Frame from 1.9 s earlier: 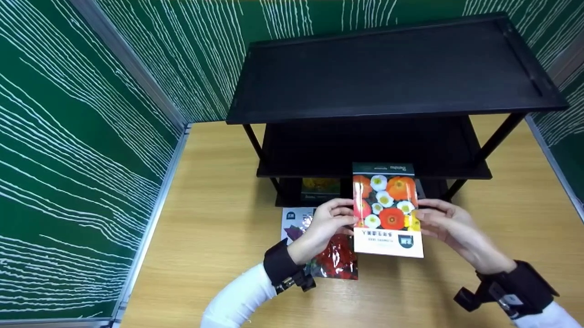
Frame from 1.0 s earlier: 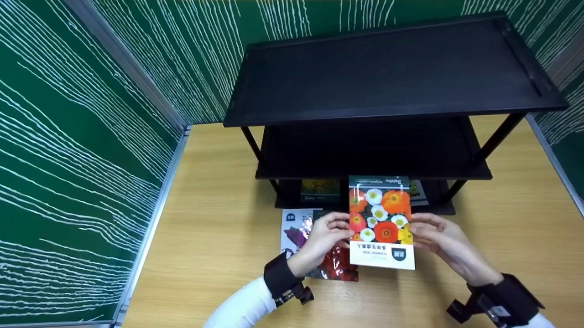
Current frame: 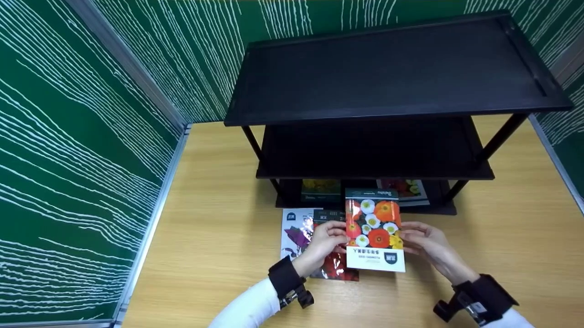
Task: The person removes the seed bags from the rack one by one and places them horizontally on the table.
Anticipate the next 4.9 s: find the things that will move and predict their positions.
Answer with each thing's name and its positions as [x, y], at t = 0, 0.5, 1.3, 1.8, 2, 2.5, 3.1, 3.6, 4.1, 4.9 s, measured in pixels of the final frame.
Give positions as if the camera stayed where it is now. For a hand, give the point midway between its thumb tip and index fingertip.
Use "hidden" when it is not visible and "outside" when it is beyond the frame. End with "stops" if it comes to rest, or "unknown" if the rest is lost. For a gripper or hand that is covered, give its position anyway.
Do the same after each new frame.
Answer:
poppy seed bag with orange and white flowers: [374, 229] [369, 233] [366, 242] [366, 244] stops
left hand: [361, 231] [357, 235] [356, 241] [355, 245] [354, 245] [351, 245] [341, 226] [333, 207] [327, 193] [316, 180]
right hand: [411, 227] [405, 232] [402, 241] [402, 244] [402, 245] [404, 249] [394, 233] [386, 217] [377, 198] [363, 184]

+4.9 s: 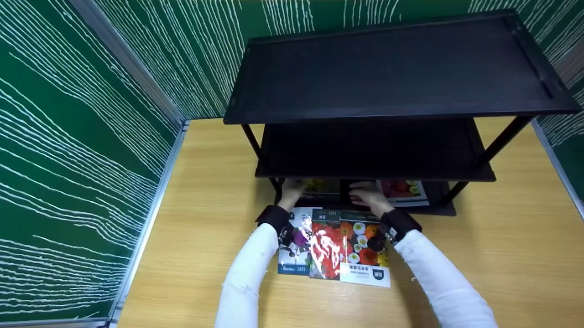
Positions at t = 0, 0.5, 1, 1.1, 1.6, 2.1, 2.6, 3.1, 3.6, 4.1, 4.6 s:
yellow sunflower seed bag: [320, 183] [320, 183] [321, 182] [321, 183] [322, 183] [326, 183] [331, 184] [338, 187] [345, 190] [355, 194] [363, 204]
right hand: [363, 185] [360, 185] [356, 186] [356, 186] [359, 187] [360, 191] [367, 193] [375, 197] [383, 202] [392, 208] [398, 218]

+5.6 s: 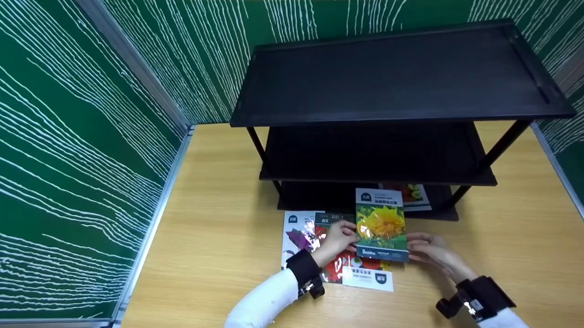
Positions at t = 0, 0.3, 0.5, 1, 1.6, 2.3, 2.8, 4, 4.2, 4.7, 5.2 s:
yellow sunflower seed bag: [381, 224] [384, 230] [387, 234] [391, 244] [394, 251] stops
left hand: [370, 231] [373, 238] [376, 241] [380, 250] [382, 258] [381, 260] [380, 247] [388, 206] [388, 202] [388, 194] [388, 190]
right hand: [418, 240] [421, 247] [422, 251] [428, 263] [432, 270] [433, 272] [436, 263] [445, 211] [445, 205] [441, 193] [442, 190]

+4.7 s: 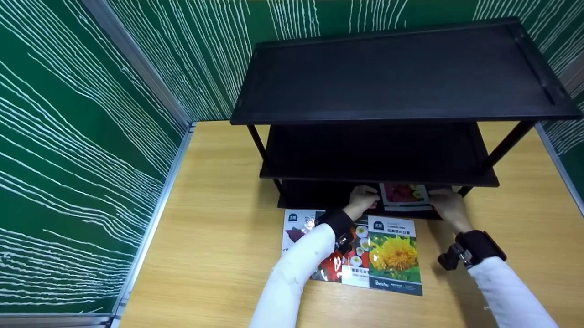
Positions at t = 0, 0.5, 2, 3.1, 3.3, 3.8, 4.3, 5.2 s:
white seed bag with multicolored flowers: [403, 189] [403, 189] [402, 191] [406, 195] [408, 197] [413, 205] [419, 218] [422, 238]
left hand: [389, 193] [389, 190] [394, 195] [397, 202] [398, 204] [401, 213] [407, 226] [410, 246]
right hand: [442, 193] [443, 190] [436, 197] [442, 206] [446, 209] [453, 218] [458, 232] unknown

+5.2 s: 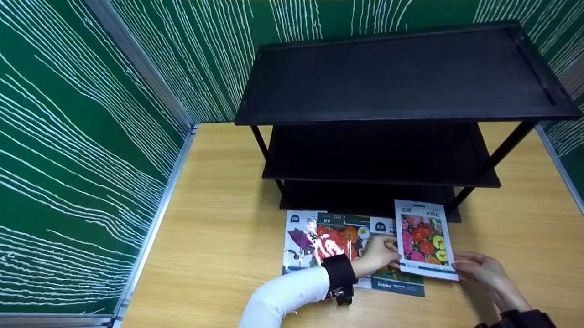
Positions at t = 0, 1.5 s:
white seed bag with multicolored flowers: [424, 239] [425, 258]
left hand: [411, 247] [413, 265]

